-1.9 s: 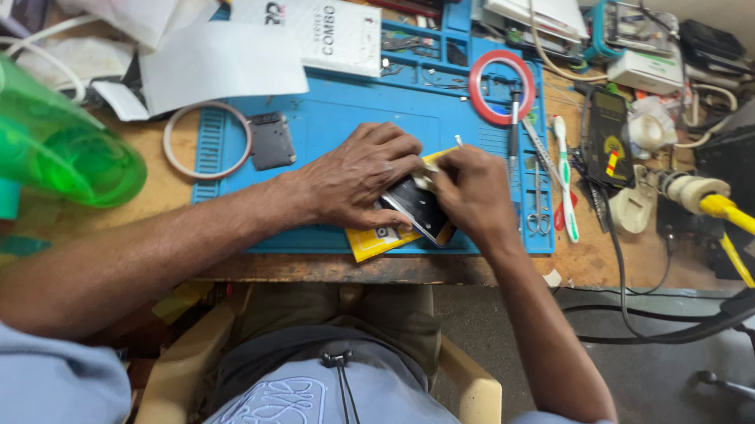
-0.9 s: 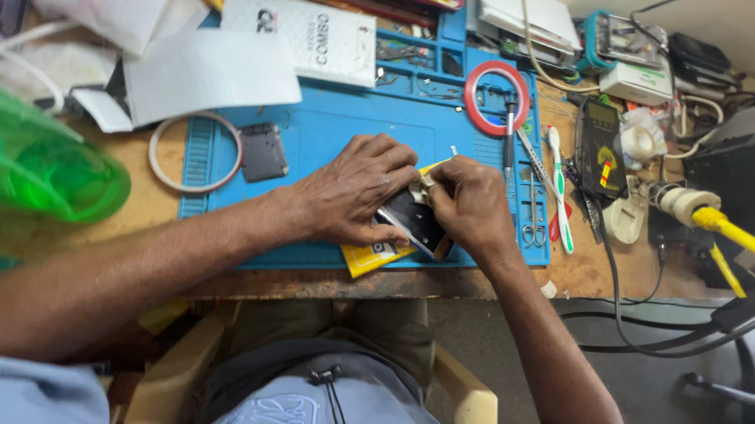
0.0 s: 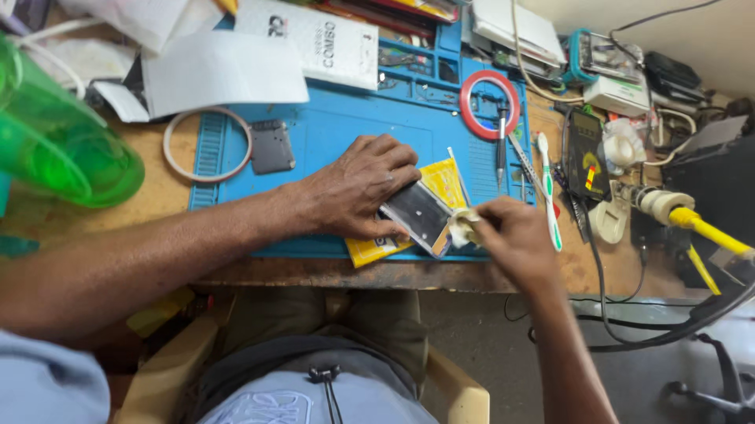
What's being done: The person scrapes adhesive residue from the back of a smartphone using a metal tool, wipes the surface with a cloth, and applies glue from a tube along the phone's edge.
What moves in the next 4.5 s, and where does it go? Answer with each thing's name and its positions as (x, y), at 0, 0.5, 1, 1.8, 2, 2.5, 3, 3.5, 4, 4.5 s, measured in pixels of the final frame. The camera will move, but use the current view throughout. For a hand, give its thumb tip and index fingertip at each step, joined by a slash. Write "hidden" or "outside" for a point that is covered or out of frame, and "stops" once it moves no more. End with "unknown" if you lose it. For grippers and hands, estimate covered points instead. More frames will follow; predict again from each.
opened smartphone: (413, 212) (409, 200) (410, 198) (406, 197) (408, 192) (411, 199) (418, 207) (422, 184) (415, 193) (421, 189)
stained white cloth: (462, 226) (502, 231) (439, 197) (430, 194) (430, 189) (472, 191) (471, 239) (543, 269) (526, 225) (526, 224)
left hand: (403, 239)/(417, 172) (374, 218)/(400, 161) (374, 207)/(399, 164) (371, 212)/(388, 174) (371, 210)/(397, 166) (379, 193)/(395, 147) (390, 152)/(384, 149) (393, 142)/(404, 133) (377, 162)/(382, 154) (375, 203)/(370, 199)
right hand: (471, 218)/(470, 212) (521, 226)/(514, 214) (438, 180)/(443, 178) (430, 172)/(437, 172) (424, 166)/(428, 162) (486, 175)/(482, 170) (468, 230)/(476, 221) (560, 245)/(555, 247) (537, 202)/(533, 208) (539, 206)/(535, 213)

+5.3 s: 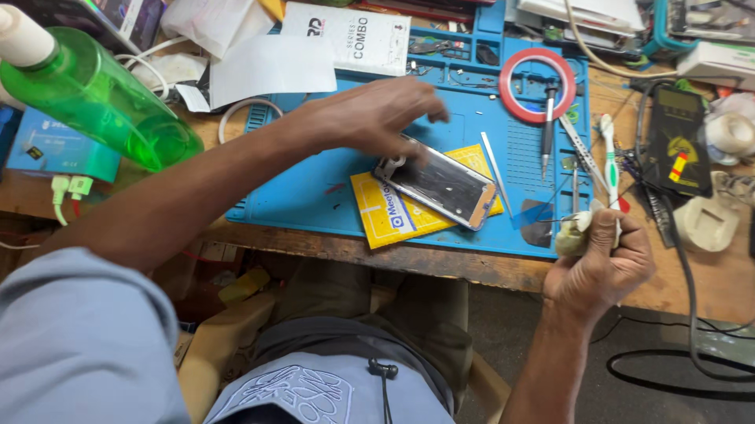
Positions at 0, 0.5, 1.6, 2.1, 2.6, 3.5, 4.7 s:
opened smartphone: (435, 181) (412, 124) (418, 175) (420, 175) (421, 177) (414, 176) (410, 178)
stained white cloth: (576, 233) (599, 223) (487, 175) (490, 176) (546, 170) (461, 192) (445, 195)
left hand: (417, 162)/(434, 118) (357, 129)/(354, 93) (374, 173)/(381, 124) (379, 194)/(385, 137) (377, 202)/(387, 137) (376, 199)/(386, 135) (391, 191)/(404, 144)
right hand: (612, 209)/(602, 220) (638, 207)/(624, 221) (488, 176)/(485, 162) (488, 175)/(489, 164) (565, 150)/(567, 137) (483, 184)/(473, 165) (446, 169)/(452, 167)

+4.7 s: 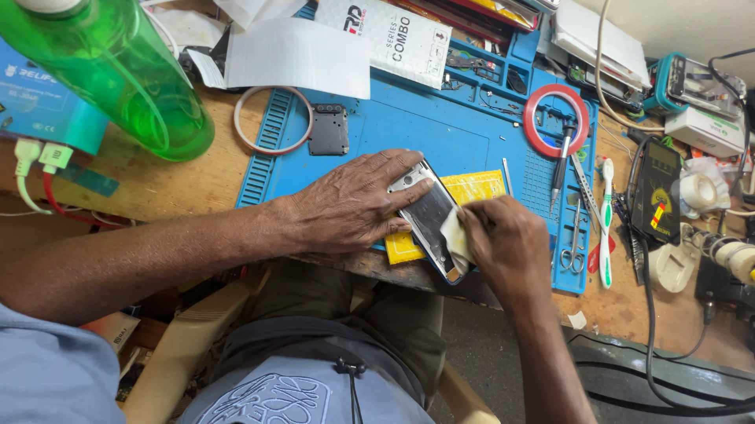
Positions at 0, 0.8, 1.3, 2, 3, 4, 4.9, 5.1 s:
opened smartphone: (429, 218) (434, 217) (432, 223) (437, 225) (436, 223) (451, 222) (460, 237) (464, 231)
stained white cloth: (457, 237) (452, 226) (447, 230) (465, 215) (444, 217) (566, 217) hidden hidden
flat yellow packet: (446, 217) (446, 217) (446, 217) (446, 217) (446, 217) (446, 217) (471, 231) (475, 220)
left hand: (407, 229)/(427, 180) (408, 233)/(428, 182) (407, 238)/(427, 160) (396, 238)/(427, 178) (398, 232)/(422, 176) (410, 236)/(421, 177) (410, 246)/(438, 183) (412, 245)/(451, 169)
right hand: (463, 211)/(468, 208) (462, 203)/(465, 204) (456, 206)/(459, 196) (477, 196)/(479, 189) (450, 183)/(460, 181) (604, 217)/(609, 205) (526, 204)/(526, 194) (531, 184)/(527, 177)

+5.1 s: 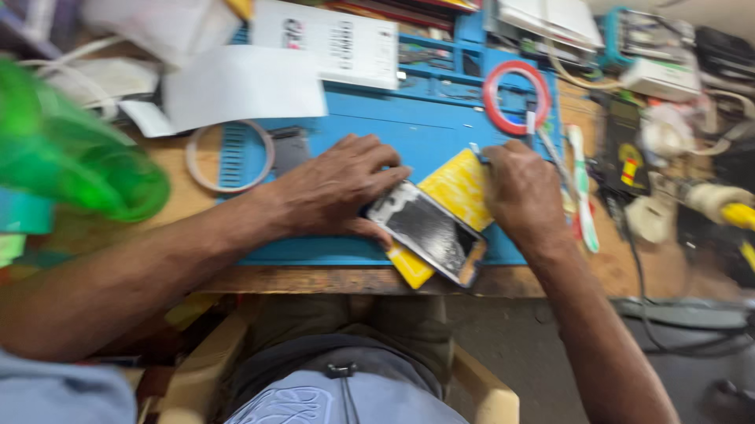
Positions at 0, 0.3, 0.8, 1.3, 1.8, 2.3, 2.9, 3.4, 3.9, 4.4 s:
opened smartphone: (427, 232) (435, 240) (435, 240) (435, 240) (435, 240) (435, 240) (435, 240) (435, 240) (435, 240) (444, 258)
flat yellow packet: (436, 218) (447, 230) stops
thin metal scraping tool: (477, 153) (477, 153) (477, 153) (477, 153) (477, 153) (477, 153) (477, 153) (516, 177) (563, 205) (621, 240)
left hand: (384, 252)/(407, 170) (372, 254)/(404, 169) (381, 246)/(408, 160) (395, 201)/(406, 122) (391, 159)/(399, 107) (390, 159)/(399, 106) (417, 175)/(438, 157) (391, 151)/(396, 146) (457, 175)/(476, 145) (407, 257)/(441, 195)
right hand: (490, 167)/(485, 161) (498, 170)/(489, 141) (503, 186)/(494, 142) (507, 174)/(496, 138) (502, 180)/(497, 139) (510, 185)/(503, 147) (507, 193)/(502, 156) (421, 178)/(425, 157) (576, 202)/(587, 185) (567, 219)/(548, 223)

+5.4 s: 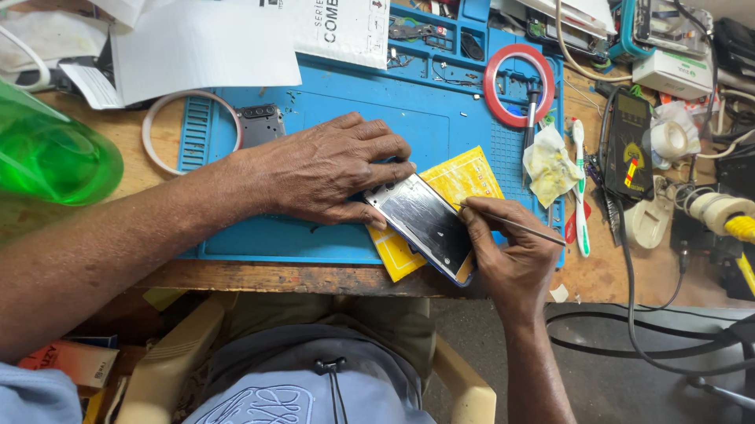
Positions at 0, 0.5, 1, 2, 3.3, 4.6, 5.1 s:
opened smartphone: (422, 225) (415, 217) (413, 221) (414, 226) (411, 228) (426, 214) (421, 209)
flat yellow packet: (434, 213) (434, 213) (434, 213) (434, 213) (434, 213) (436, 182) (432, 184)
thin metal scraping tool: (514, 225) (496, 224) (489, 219) (489, 219) (519, 230) (469, 222) (454, 228)
left hand: (377, 230)/(409, 172) (383, 230)/(405, 172) (386, 225)/(402, 174) (385, 225)/(403, 177) (378, 231)/(399, 177) (407, 290)/(391, 199) (404, 283)/(389, 195)
right hand: (467, 212)/(471, 201) (455, 208)/(459, 199) (451, 207)/(454, 197) (451, 209)/(454, 202) (474, 212)/(480, 206) (430, 201)/(432, 189) (421, 207)/(422, 194)

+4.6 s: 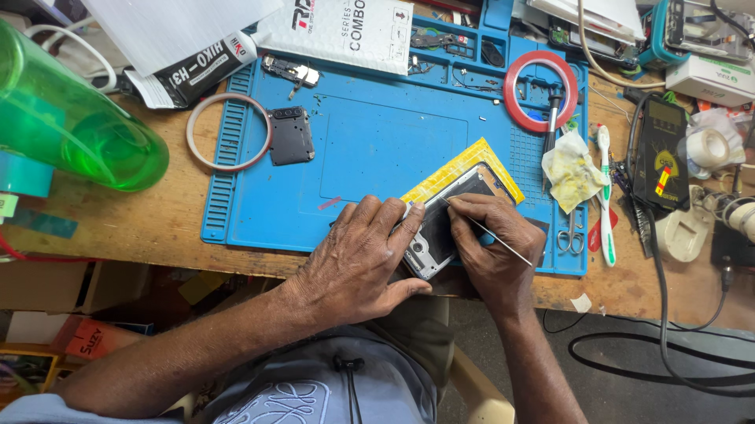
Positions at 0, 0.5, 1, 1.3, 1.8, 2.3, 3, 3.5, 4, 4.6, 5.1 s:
thin metal scraping tool: (491, 233) (477, 238) (478, 240) (486, 232) (484, 232) (484, 222) (497, 209) (498, 205) (486, 208) (499, 197) (505, 189)
left hand: (425, 295)/(415, 206) (422, 288)/(414, 202) (419, 287)/(413, 205) (418, 288)/(413, 205) (418, 289)/(414, 204) (416, 287)/(413, 204) (415, 292)/(412, 206) (427, 279)/(417, 202) stops
right hand: (453, 210)/(456, 199) (444, 215)/(446, 203) (441, 217)/(442, 204) (448, 210)/(450, 199) (445, 211)/(447, 200) (442, 207)/(444, 199) (454, 197)/(457, 190) (452, 197)/(451, 190) (446, 200)/(447, 193) (451, 189)/(457, 186) (460, 191)/(460, 188)

